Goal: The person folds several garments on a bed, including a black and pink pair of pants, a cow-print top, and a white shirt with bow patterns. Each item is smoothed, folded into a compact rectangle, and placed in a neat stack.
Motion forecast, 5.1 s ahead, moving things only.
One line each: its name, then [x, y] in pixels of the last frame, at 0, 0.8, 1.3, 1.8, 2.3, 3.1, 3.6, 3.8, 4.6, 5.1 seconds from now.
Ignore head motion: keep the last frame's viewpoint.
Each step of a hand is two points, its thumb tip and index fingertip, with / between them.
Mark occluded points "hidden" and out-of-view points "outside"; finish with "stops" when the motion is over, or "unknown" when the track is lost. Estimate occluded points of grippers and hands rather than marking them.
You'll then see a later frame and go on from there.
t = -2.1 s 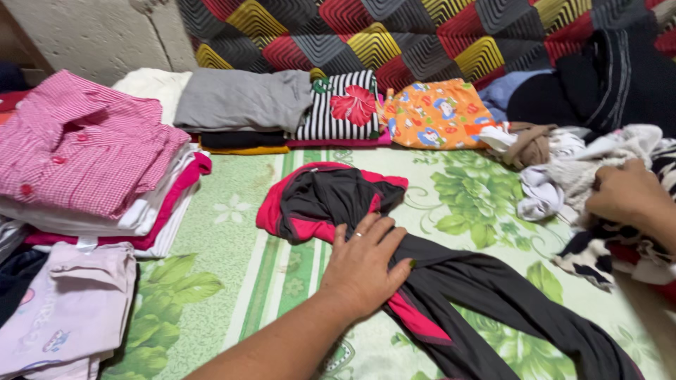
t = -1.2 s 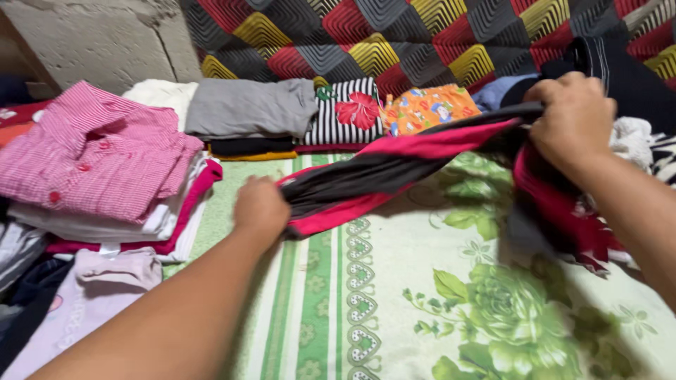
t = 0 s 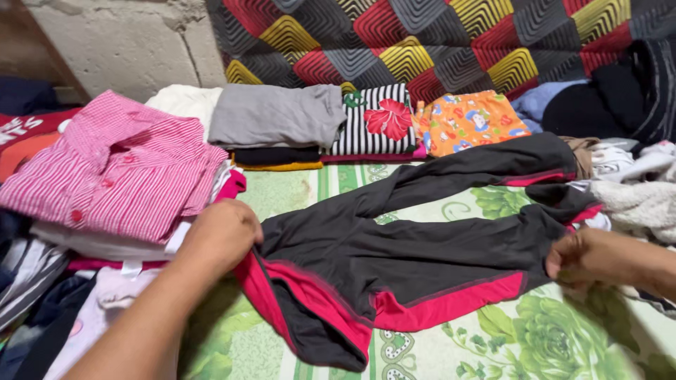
black and pink pants: [401, 237] [382, 227] [400, 224] [414, 264] [435, 268] [438, 278] [433, 271] [430, 265] [429, 266] [425, 269]
left hand: [251, 232]/[254, 229] [291, 251]/[264, 222] [287, 271]/[269, 261] [216, 319]/[224, 272] [228, 310]/[214, 262] [362, 306]/[359, 272] [346, 304]/[331, 262] outside/[433, 326] [339, 272]/[331, 230] [353, 277]/[348, 236]
right hand: [553, 265]/[554, 264] [584, 221]/[584, 206] [572, 227]/[583, 231] [609, 252]/[614, 252] [675, 327]/[675, 319] [498, 303]/[492, 279] [614, 291]/[616, 270] [589, 265]/[591, 263] [625, 303]/[634, 281] [543, 292]/[537, 256]

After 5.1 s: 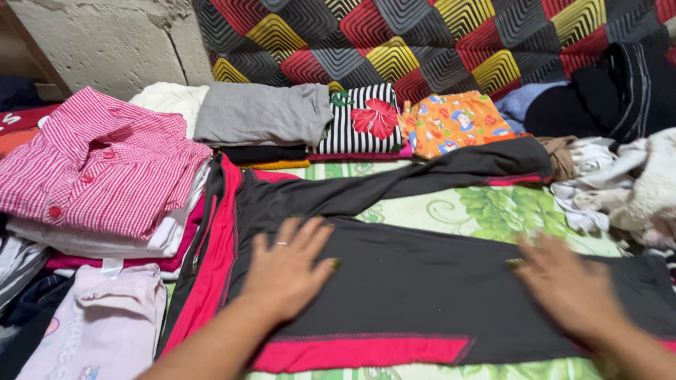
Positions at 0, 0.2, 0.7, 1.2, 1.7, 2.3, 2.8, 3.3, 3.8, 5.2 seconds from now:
black and pink pants: [407, 259] [404, 257] [396, 257] [409, 264] [405, 250] [425, 280] [433, 280] [435, 293] [433, 302] [429, 292]
left hand: [335, 268]/[331, 228] [317, 244]/[308, 209] [325, 205]/[330, 194] [305, 194]/[313, 182] [274, 172]/[278, 153] [264, 258]/[267, 244] [249, 287]/[253, 273] [250, 326]/[244, 310] [310, 264]/[307, 258] [387, 287]/[374, 243]
right hand: [520, 277]/[514, 243] [545, 227]/[555, 221] [551, 155]/[554, 139] [543, 209]/[541, 197] [581, 160]/[587, 161] [634, 270]/[624, 264] [637, 269]/[635, 270] [648, 304]/[652, 311] [620, 280]/[631, 295] [655, 290]/[642, 257]

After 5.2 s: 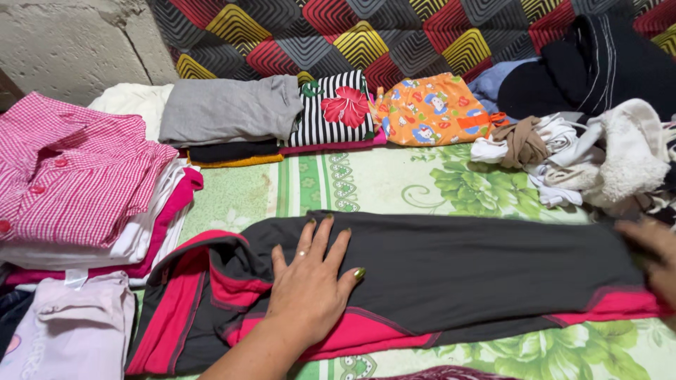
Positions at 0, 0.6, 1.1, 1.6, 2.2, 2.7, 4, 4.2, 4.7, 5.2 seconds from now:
black and pink pants: [407, 277] [396, 275] [379, 282] [360, 276] [351, 282] [380, 281] [397, 290] [400, 286] stops
left hand: [357, 276]/[344, 233] [283, 285]/[267, 239] [178, 297]/[178, 247] [291, 353]/[292, 302] [202, 357]/[170, 305] [295, 297]/[288, 252] [296, 370]/[295, 361] [313, 332]/[310, 330] [371, 298]/[359, 247] [353, 272]/[344, 228]
right hand: [626, 257]/[613, 226] [493, 238]/[491, 213] [369, 204]/[362, 199] [316, 192]/[325, 197] [223, 296]/[201, 261] [349, 271]/[338, 236] [494, 336]/[490, 324] [501, 300]/[496, 289] [622, 287]/[624, 260] [517, 260]/[514, 221]

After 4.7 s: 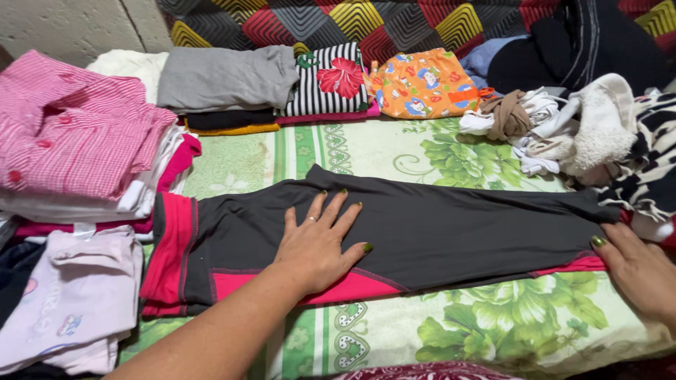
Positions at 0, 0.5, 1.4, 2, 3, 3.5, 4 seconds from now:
black and pink pants: [391, 239] [390, 240] [399, 236] [401, 237] [389, 233] [388, 238] [360, 236]
left hand: [366, 247]/[355, 203] [349, 225]/[341, 187] [325, 214]/[314, 182] [238, 234]/[219, 193] [205, 266]/[204, 215] [263, 211]/[244, 191] [363, 234]/[332, 194]
right hand: [589, 243]/[592, 220] [498, 220]/[497, 185] [578, 216]/[587, 218] [545, 180]/[552, 179] [502, 190]/[500, 188] [479, 184]/[486, 179] [454, 204]/[449, 195]

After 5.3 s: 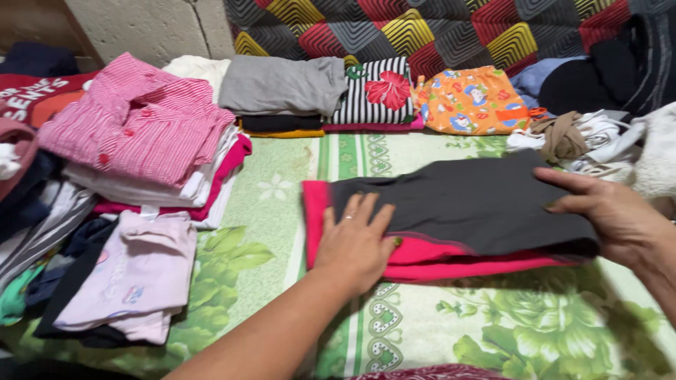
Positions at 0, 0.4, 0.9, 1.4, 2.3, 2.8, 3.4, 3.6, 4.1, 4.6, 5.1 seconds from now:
black and pink pants: [449, 220] [450, 220] [393, 210] [374, 204] [375, 214] [381, 211] [382, 212] [375, 209] [375, 205] [382, 155] [374, 183]
left hand: [392, 243]/[385, 207] [392, 216]/[387, 191] [342, 177]/[368, 189] [353, 192]/[351, 153] [353, 200]/[346, 168] [371, 238]/[370, 210] [386, 234]/[388, 232] [367, 205]/[358, 176] [379, 242]/[363, 189] [301, 158]/[312, 165] [326, 188]/[320, 186]
right hand: [545, 216]/[528, 185] [531, 210]/[520, 179] [368, 206]/[357, 186] [385, 224]/[385, 193] [396, 241]/[385, 209] [366, 170]/[360, 155] [370, 163]/[371, 152] [381, 196]/[382, 167] [401, 183]/[394, 179] [380, 198]/[347, 166] [416, 139]/[415, 128]

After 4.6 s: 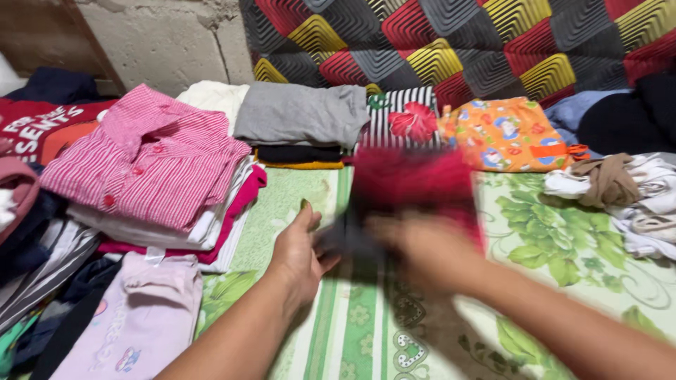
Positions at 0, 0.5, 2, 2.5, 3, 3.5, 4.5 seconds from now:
black and pink pants: [407, 211] [397, 241] [407, 257] [396, 254] [424, 249] [500, 217] [503, 138]
left hand: [316, 210]/[328, 214] [343, 246]/[336, 242] [391, 234]/[380, 206] [353, 234]/[340, 208] [405, 262]/[374, 233] [387, 272]/[373, 236] [387, 293]/[384, 258]
right hand: [406, 264]/[368, 224] [445, 191]/[443, 177] [411, 223]/[410, 198] [444, 247]/[450, 218] [509, 242]/[455, 235] [542, 205]/[509, 202] [520, 190]/[513, 183]

